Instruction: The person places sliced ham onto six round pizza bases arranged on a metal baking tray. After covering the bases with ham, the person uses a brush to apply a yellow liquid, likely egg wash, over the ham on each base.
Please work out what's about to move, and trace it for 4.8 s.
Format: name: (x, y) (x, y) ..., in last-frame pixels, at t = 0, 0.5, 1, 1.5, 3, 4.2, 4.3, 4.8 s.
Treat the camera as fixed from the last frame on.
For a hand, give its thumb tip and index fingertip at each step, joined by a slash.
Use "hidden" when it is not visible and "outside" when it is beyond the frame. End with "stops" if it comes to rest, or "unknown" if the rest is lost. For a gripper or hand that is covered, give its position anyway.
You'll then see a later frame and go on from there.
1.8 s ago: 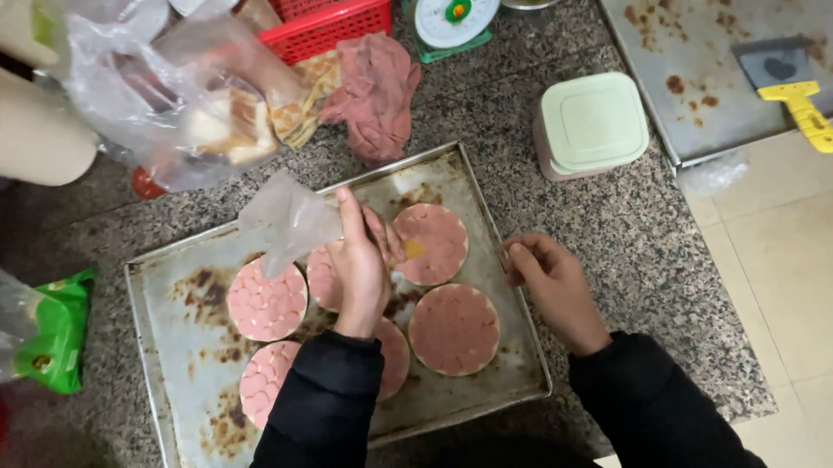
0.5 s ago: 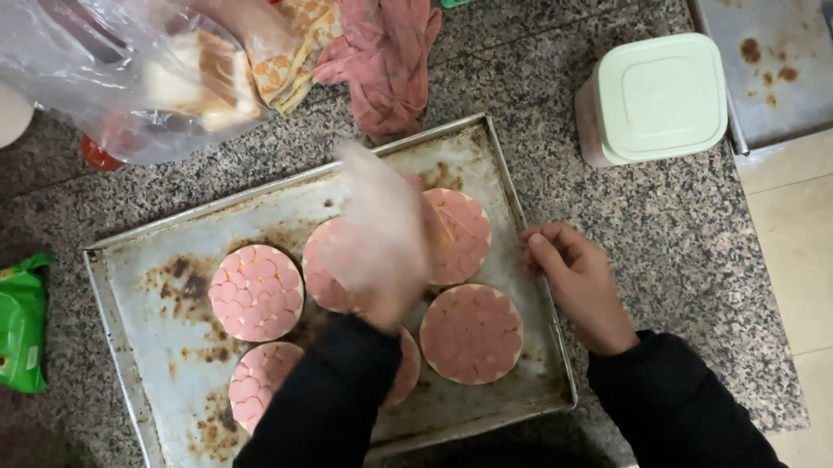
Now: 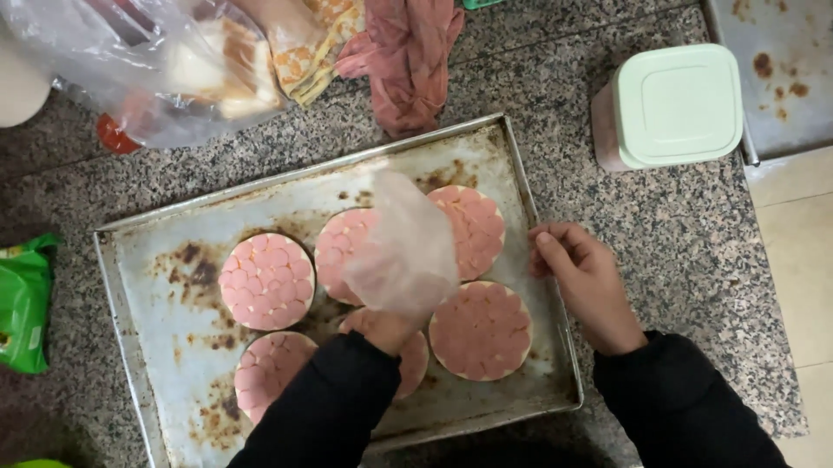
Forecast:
clear piping bag with yellow sauce: (406, 250) (295, 216) (318, 243) (320, 276) (186, 289) (128, 300) (123, 299) (125, 418)
left hand: (395, 174)/(395, 192) (311, 170)/(366, 217) (335, 192)/(362, 245) (264, 200)/(304, 235) (202, 239)/(238, 281) (143, 264)/(176, 296) (134, 267)/(171, 293) (138, 360)/(194, 398)
right hand: (544, 235)/(530, 236) (535, 244)/(521, 243) (478, 245)/(466, 245) (459, 245)/(450, 250) (402, 263)/(396, 274) (382, 271)/(384, 293) (382, 273)/(384, 293) (383, 303)/(379, 312)

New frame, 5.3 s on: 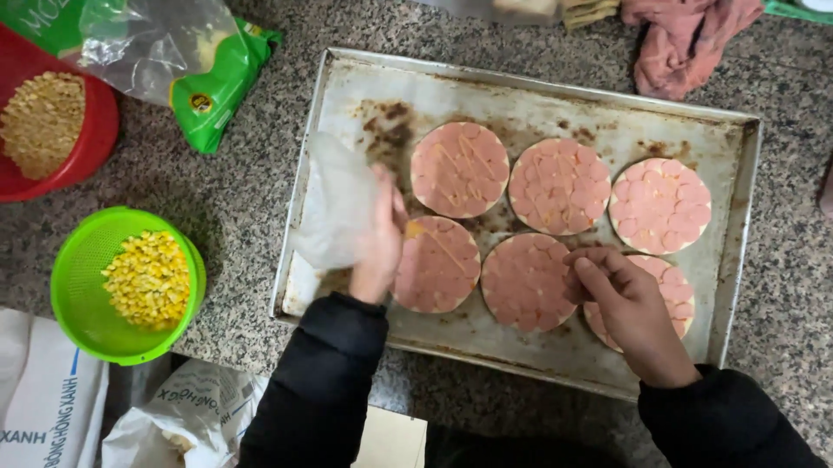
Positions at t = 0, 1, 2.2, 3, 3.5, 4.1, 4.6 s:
clear piping bag with yellow sauce: (349, 211) (321, 246) (477, 207) (453, 270) (426, 251) (679, 306) (645, 317)
left hand: (382, 177)/(403, 214) (351, 218)/(366, 227) (517, 213)/(525, 260) (436, 205)/(451, 262) (461, 204)/(497, 261) (733, 268)/(734, 310) (656, 239)/(665, 280)
right hand: (582, 261)/(566, 258) (546, 271)/(531, 272) (653, 301)/(638, 309) (631, 293)/(617, 299) (667, 308)/(647, 307) (756, 343)/(729, 335) (747, 343)/(718, 335)

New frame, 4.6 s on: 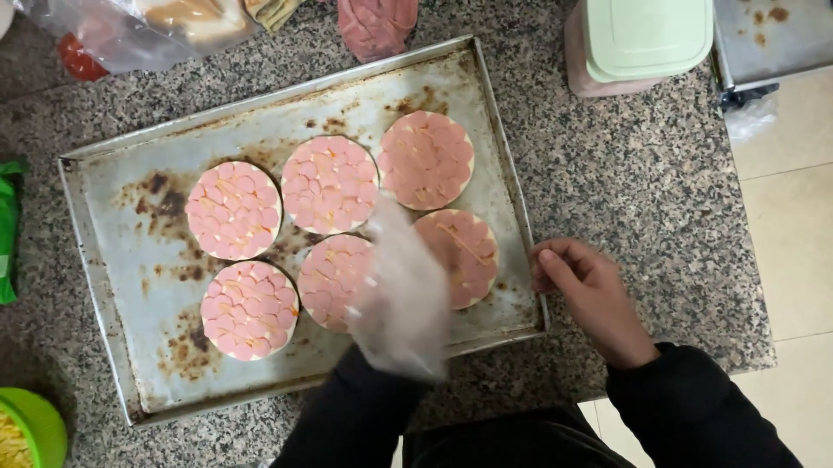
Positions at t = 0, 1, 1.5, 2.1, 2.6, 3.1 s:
clear piping bag with yellow sauce: (409, 286) (308, 243) (194, 330) (133, 350) (200, 299) (179, 175)
left hand: (376, 213)/(424, 239) (313, 196)/(357, 221) (184, 272)/(209, 302) (134, 289)/(169, 324) (204, 266)/(288, 274) (164, 175)/(210, 198)
right hand: (547, 252)/(531, 253) (524, 258)/(509, 257) (397, 326)/(388, 305) (343, 313)/(354, 321) (344, 286)/(338, 307) (396, 226)/(392, 239)

